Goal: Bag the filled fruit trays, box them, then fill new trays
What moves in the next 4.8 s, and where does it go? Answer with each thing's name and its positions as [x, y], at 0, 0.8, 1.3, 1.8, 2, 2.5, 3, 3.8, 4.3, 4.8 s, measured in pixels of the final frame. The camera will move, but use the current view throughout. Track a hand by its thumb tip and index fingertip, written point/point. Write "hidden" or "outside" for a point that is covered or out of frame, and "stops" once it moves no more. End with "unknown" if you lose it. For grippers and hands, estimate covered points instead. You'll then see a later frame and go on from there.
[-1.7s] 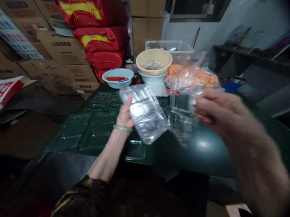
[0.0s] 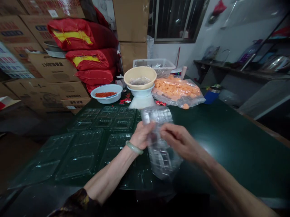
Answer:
stack of clear plastic trays: [161, 142] [154, 123] [172, 131] [175, 131] [175, 136] [147, 123] [159, 127] [183, 134] [164, 114] [205, 134]
clear plastic tray: hidden hidden hidden hidden hidden [195, 135] [173, 129] [145, 121] stops
clear plastic tray: hidden hidden hidden hidden hidden hidden hidden hidden [190, 123] [171, 118]
left hand: [154, 122]/[157, 121] [150, 104]/[151, 107] [170, 109]/[170, 112] [175, 113]/[174, 114] [176, 117]/[175, 119] [134, 101]/[146, 102] unknown
right hand: [163, 133]/[168, 141] [160, 114]/[163, 116] [168, 127]/[173, 131] [165, 134]/[174, 134] [167, 134]/[174, 137] [221, 138]/[226, 146] [189, 133]/[194, 137] [183, 131]/[185, 135] [198, 118]/[205, 120] [197, 135]/[204, 134]

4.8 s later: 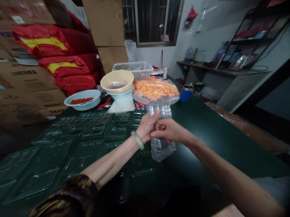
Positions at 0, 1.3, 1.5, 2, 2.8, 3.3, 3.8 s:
stack of clear plastic trays: [161, 133] [159, 130] [171, 141] [168, 130] [170, 129] [176, 137] [177, 129]
left hand: [157, 110]/[160, 114] [150, 107]/[157, 113] [168, 114]/[170, 123] [160, 105]/[165, 111] [167, 105]/[168, 112] [175, 109]/[174, 118] [173, 104]/[173, 112]
right hand: [153, 135]/[161, 134] [182, 129]/[189, 134] [161, 138]/[171, 138] [189, 121]/[192, 128] [176, 112]/[180, 114] [167, 132]/[175, 133] [204, 124]/[207, 132]

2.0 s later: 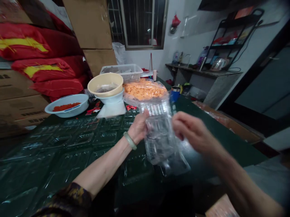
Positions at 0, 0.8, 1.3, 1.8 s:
stack of clear plastic trays: [156, 131] [159, 130] [164, 138] [165, 129]
left hand: [146, 107]/[153, 112] [154, 107]/[157, 113] [161, 111]/[162, 119] [159, 105]/[161, 113]
right hand: [175, 121]/[178, 128] [164, 113]/[168, 115] [156, 133]/[164, 134] [189, 123]/[191, 130]

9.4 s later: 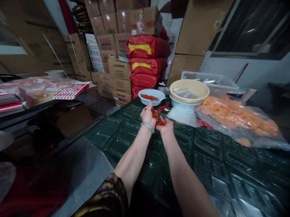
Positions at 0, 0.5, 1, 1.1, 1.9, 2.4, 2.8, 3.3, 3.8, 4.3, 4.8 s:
large handful of red dried fruit: [155, 113] [113, 121] [101, 127] [102, 127] [102, 129] [99, 130] [99, 131] [100, 130] [96, 132] [94, 133] [91, 135]
small handful of red dried fruit: [161, 122] [142, 113] hidden hidden hidden hidden hidden hidden hidden hidden hidden
left hand: [151, 101]/[152, 108] [111, 111]/[110, 116] [98, 119]/[99, 120] [99, 119]/[99, 120] [101, 122]/[101, 122] [98, 123]/[98, 123] [98, 124]/[98, 124] [98, 123]/[98, 123] [96, 125]/[95, 125] [94, 127]/[92, 126] [91, 128]/[90, 127]
right hand: [164, 119]/[161, 116] [140, 109]/[139, 109] [133, 103]/[134, 105] [135, 102]/[135, 104] [137, 107]/[138, 107] [138, 104]/[137, 104] [135, 107]/[134, 107] [136, 103]/[136, 104] [134, 104]/[132, 102] unknown

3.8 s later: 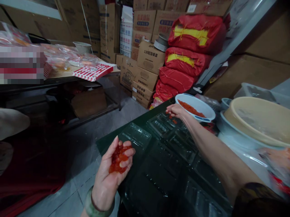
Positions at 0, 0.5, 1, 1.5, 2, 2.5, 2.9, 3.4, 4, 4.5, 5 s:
large handful of red dried fruit: [119, 158] [115, 161] [110, 162] [115, 159] [107, 166] [88, 179] [87, 179] [91, 187] [94, 194] [94, 199] [92, 199]
small handful of red dried fruit: hidden hidden hidden hidden hidden [139, 122] [146, 123] [143, 128] hidden hidden hidden
left hand: [119, 141]/[119, 145] [115, 143]/[116, 147] [112, 144]/[112, 149] [116, 142]/[117, 145] [109, 146]/[110, 151] [89, 157]/[88, 164] [88, 158]/[86, 167] [93, 162]/[92, 172] [95, 166]/[95, 174] [96, 170]/[96, 179] [94, 169]/[95, 179]

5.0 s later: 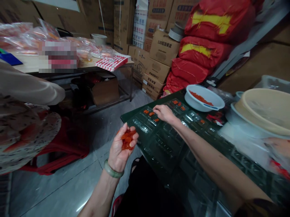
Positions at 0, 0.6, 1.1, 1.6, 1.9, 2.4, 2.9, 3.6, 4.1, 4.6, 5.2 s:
large handful of red dried fruit: [127, 139] [132, 139] [143, 143] [162, 146] [168, 143] [158, 137] [162, 141] [165, 144] [177, 145] [169, 139] [170, 140]
left hand: [127, 125]/[129, 129] [130, 125]/[132, 130] [142, 127]/[144, 133] [172, 136]/[169, 140] [178, 132]/[176, 137] [160, 121]/[156, 127] [168, 129]/[161, 133] [171, 132]/[165, 136] [181, 133]/[177, 136] [171, 126]/[169, 130] [171, 129]/[169, 132]
right hand: [154, 112]/[153, 112] [160, 113]/[162, 114] [172, 119]/[172, 114] [182, 138]/[170, 137] [180, 137]/[177, 138] [181, 126]/[180, 128] [178, 134]/[180, 132] [179, 132]/[182, 133] [216, 115]/[218, 112] [208, 108]/[211, 107] [200, 110]/[199, 111]

